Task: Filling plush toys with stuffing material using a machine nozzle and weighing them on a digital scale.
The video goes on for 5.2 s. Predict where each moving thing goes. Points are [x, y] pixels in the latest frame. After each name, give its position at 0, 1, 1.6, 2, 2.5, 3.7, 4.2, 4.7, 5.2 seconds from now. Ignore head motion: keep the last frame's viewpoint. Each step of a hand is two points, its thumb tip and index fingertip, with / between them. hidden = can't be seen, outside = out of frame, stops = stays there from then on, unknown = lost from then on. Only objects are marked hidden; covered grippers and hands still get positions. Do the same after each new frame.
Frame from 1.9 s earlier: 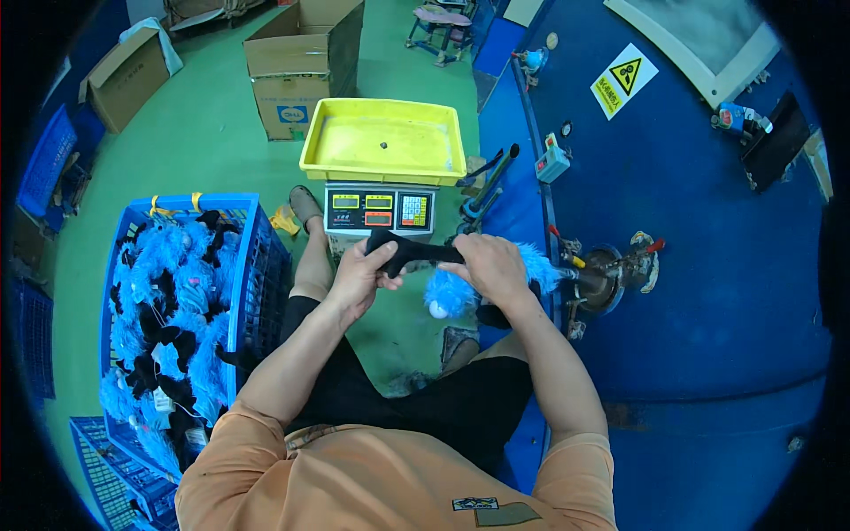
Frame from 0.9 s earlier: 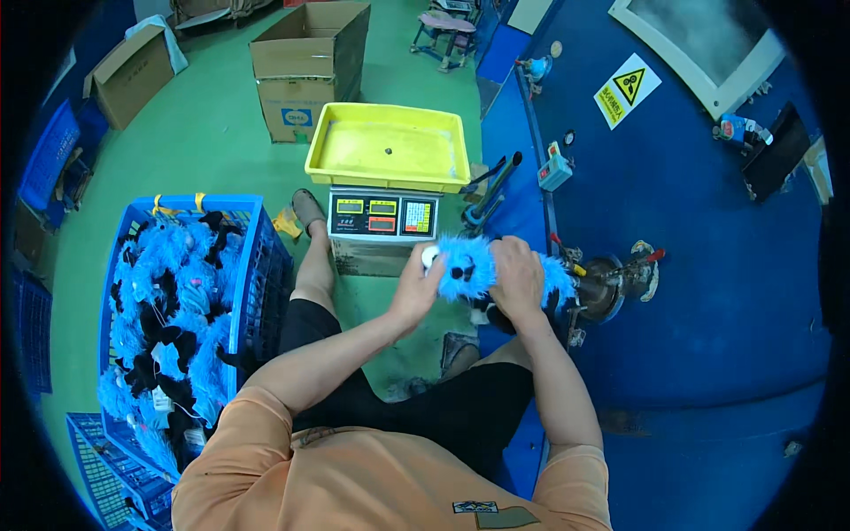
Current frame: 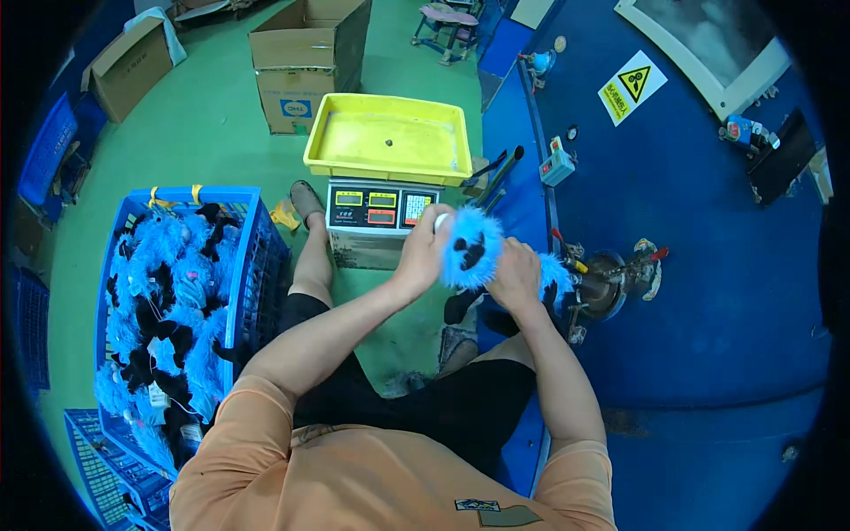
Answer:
blue furry plush toy with black limbs: [491, 262] [502, 261] [507, 264] [474, 253] [503, 267] [493, 261] [495, 262] [451, 254] [434, 247]
left hand: [450, 225]/[448, 213] [477, 254]/[469, 230] [467, 252]/[463, 232] [436, 243]/[426, 220] [464, 276]/[461, 250] [456, 276]/[443, 258] [454, 271]/[444, 248] [408, 266]/[389, 240] [444, 272]/[440, 262]
right hand: [489, 261]/[493, 252] [504, 259]/[516, 255] [517, 236]/[522, 249] [490, 229]/[498, 241] [528, 235]/[530, 248] [515, 239]/[520, 251] [521, 234]/[528, 249] [475, 223]/[485, 235] [460, 221]/[470, 232]

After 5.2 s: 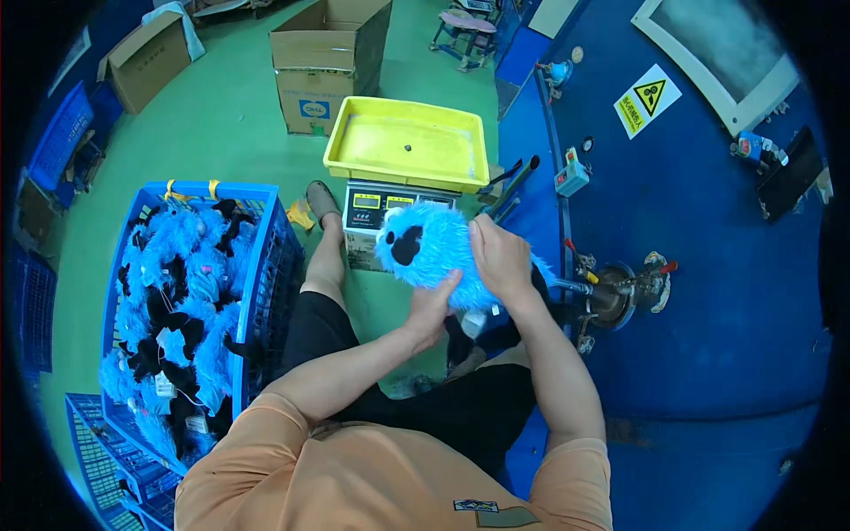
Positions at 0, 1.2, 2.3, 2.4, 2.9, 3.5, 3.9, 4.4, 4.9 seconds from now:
blue furry plush toy with black limbs: [448, 252] [453, 250] [441, 238] [440, 238] [365, 86] [393, 142] [393, 142] [393, 143] [299, 118]
left hand: [457, 278]/[453, 268] [458, 274]/[451, 258] [451, 264]/[446, 256] [449, 263]/[444, 256] [362, 99]/[366, 109] [371, 219]/[373, 227] [333, 191]/[336, 194] [384, 166]/[382, 181] [253, 138]/[268, 143]
right hand: [475, 228]/[484, 239] [504, 234]/[511, 246] [499, 227]/[500, 233] [498, 226]/[499, 233] [523, 231]/[529, 242] [523, 233]/[529, 244] [526, 234]/[532, 248] [530, 233]/[535, 247] [540, 231]/[547, 247]

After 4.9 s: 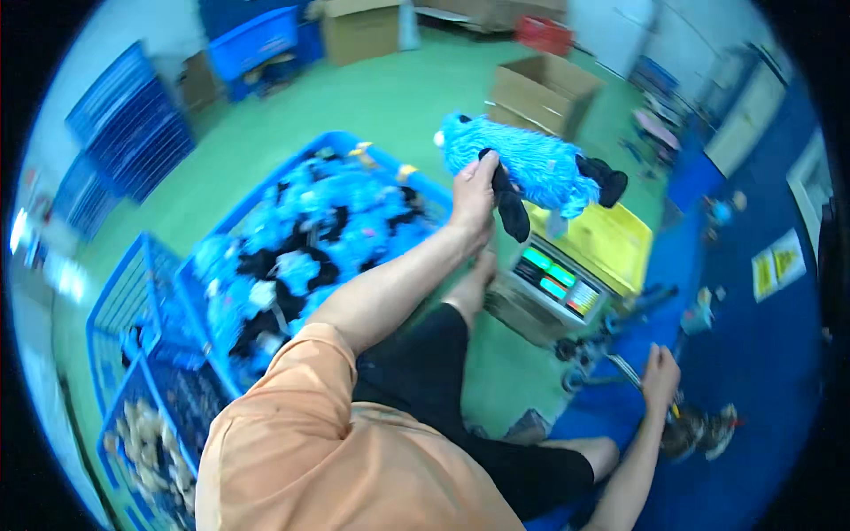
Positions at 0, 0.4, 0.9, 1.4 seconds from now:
blue furry plush toy with black limbs: [522, 162] [126, 230] hidden hidden
blue furry plush toy with black limbs: hidden hidden [327, 207] [357, 175]
left hand: [489, 158]/[497, 169] [136, 235]/[145, 231] [317, 211]/[306, 192] [342, 174]/[342, 167]

